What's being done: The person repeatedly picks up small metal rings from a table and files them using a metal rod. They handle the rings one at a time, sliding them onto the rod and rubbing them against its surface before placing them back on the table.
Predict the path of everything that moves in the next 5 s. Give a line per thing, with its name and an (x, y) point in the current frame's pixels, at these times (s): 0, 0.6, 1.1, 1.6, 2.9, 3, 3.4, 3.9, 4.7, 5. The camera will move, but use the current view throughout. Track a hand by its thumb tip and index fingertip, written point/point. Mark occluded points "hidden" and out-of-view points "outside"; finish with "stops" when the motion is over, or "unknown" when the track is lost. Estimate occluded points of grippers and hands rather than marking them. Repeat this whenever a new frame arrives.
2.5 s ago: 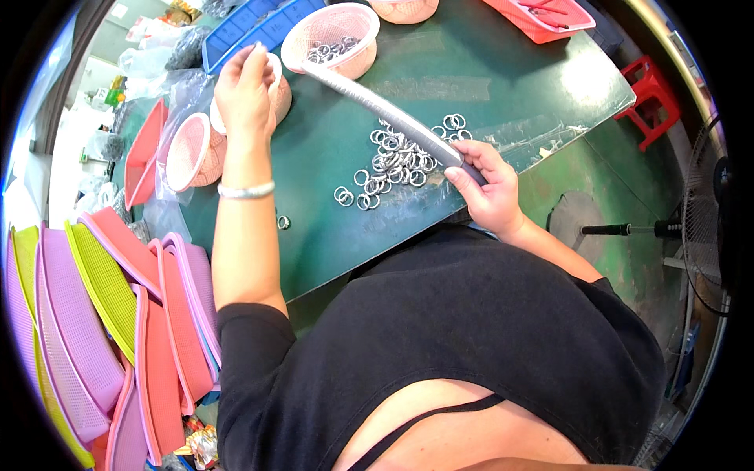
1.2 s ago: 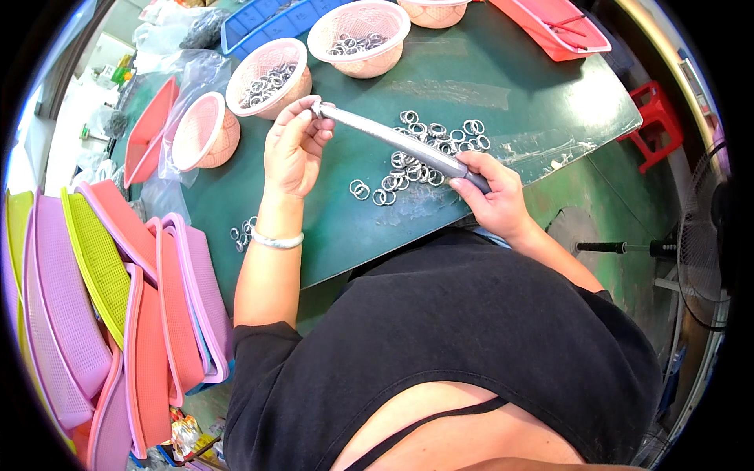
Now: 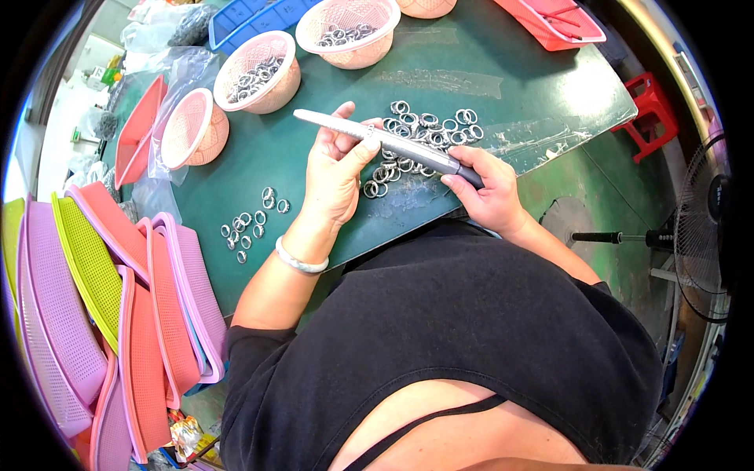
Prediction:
tapered metal rod with dark handle: hidden (390, 145) (403, 124) (428, 109) (408, 119) (408, 118) (407, 120) (400, 126) (400, 129) (394, 127)
small silver ring: (373, 135) (372, 138) (288, 69) hidden hidden hidden hidden hidden hidden hidden
small silver ring: hidden hidden hidden hidden (321, 108) (321, 107) (317, 102) (304, 93) (312, 93) (349, 105)
left hand: (377, 139)/(355, 107) (380, 150)/(357, 104) (295, 73)/(281, 56) (370, 98)/(370, 80) (305, 96)/(317, 87) (305, 96)/(316, 84) (319, 109)/(313, 79) (299, 96)/(306, 77) (306, 96)/(312, 77) (336, 102)/(345, 78)

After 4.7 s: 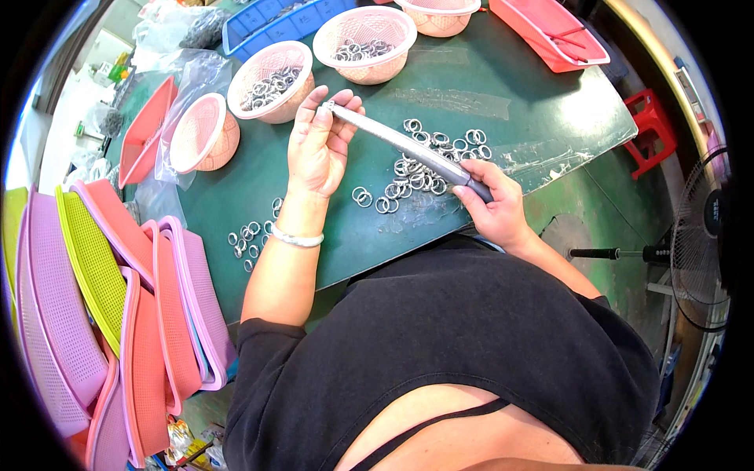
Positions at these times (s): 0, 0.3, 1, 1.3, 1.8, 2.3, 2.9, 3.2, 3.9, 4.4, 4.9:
tapered metal rod with dark handle: (412, 147) (407, 145) (404, 141) (424, 120) (425, 119) (407, 136) (409, 137) (408, 139) (420, 122) (436, 109) (431, 113)
small silver ring: (329, 107) (365, 122) (347, 111) (251, 74) hidden hidden hidden hidden hidden hidden hidden
small silver ring: hidden hidden hidden hidden (397, 138) (324, 95) (373, 117) (372, 118) (243, 80) hidden hidden
left hand: (323, 110)/(329, 91) (353, 118)/(361, 94) (344, 116)/(352, 102) (258, 74)/(246, 67) (389, 135)/(386, 131) (321, 95)/(325, 91) (377, 125)/(370, 93) (383, 130)/(388, 103) (258, 72)/(249, 65) (405, 131)/(409, 118) (391, 134)/(389, 123)
right hand: (460, 188)/(466, 168) (459, 188)/(465, 166) (457, 184)/(465, 161) (464, 173)/(471, 152) (465, 173)/(471, 151) (457, 181)/(461, 158) (458, 182)/(463, 158) (459, 183)/(464, 159) (464, 175)/(470, 153) (471, 166)/(476, 146) (467, 169)/(472, 148)

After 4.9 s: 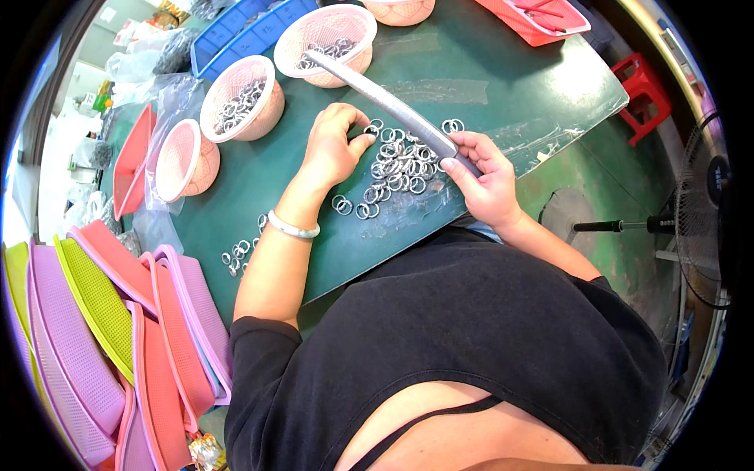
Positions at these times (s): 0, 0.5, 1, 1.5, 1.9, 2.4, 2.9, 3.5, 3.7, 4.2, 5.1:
tapered metal rod with dark handle: (401, 110) (384, 132) (380, 138) (382, 140) (380, 142) (378, 145) (375, 143) (397, 112) (399, 111) (382, 136) (380, 139)
small silver ring: (370, 132) (290, 108) (288, 105) (291, 111) (303, 120) (343, 136) (340, 134) hidden hidden hidden hidden
small silver ring: hidden hidden (375, 125) (375, 125) (375, 125) (375, 125) (375, 125) (375, 125) (375, 125) (283, 99) (337, 126)
left hand: (366, 135)/(362, 124) (283, 109)/(284, 102) (282, 114)/(281, 98) (288, 122)/(284, 109) (307, 128)/(296, 97) (349, 151)/(337, 103) (340, 143)/(328, 99) (341, 124)/(338, 107) (371, 133)/(374, 116) (277, 100)/(284, 87) (336, 129)/(346, 117)
right hand: (446, 163)/(449, 140) (439, 172)/(440, 151) (437, 174)/(438, 152) (437, 178)/(440, 153) (438, 179)/(439, 155) (440, 182)/(442, 157) (441, 181)/(444, 156) (449, 166)/(452, 142) (449, 166)/(453, 141) (439, 174)/(441, 151) (439, 179)/(442, 152)

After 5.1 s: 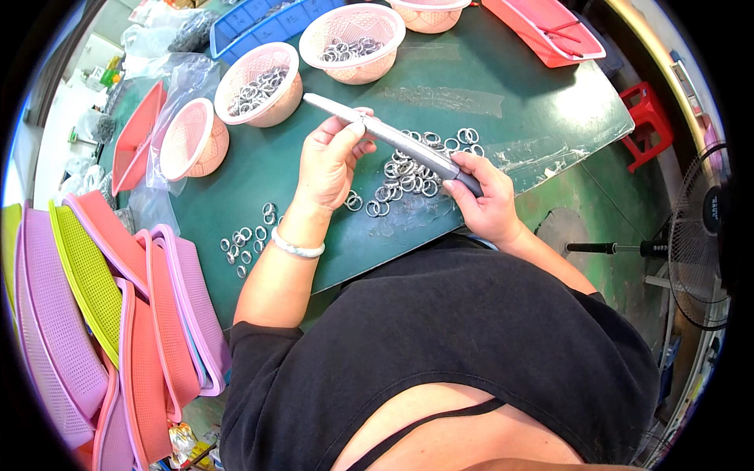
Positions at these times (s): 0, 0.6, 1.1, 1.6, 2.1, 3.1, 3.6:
tapered metal rod with dark handle: (397, 139) (402, 131) (399, 137) (390, 148) (391, 147) (388, 155) (389, 146)
small silver ring: (350, 198) (350, 198) (332, 156) (299, 116) (337, 128) (353, 143) (308, 117)
small silver ring: (355, 203) (355, 203) (342, 170) stops
left hand: (357, 124)/(367, 113) (304, 147)/(307, 117) (340, 159)/(337, 157) (304, 118)/(306, 104) (332, 128)/(337, 117) (350, 152)/(356, 136) (308, 122)/(314, 110)

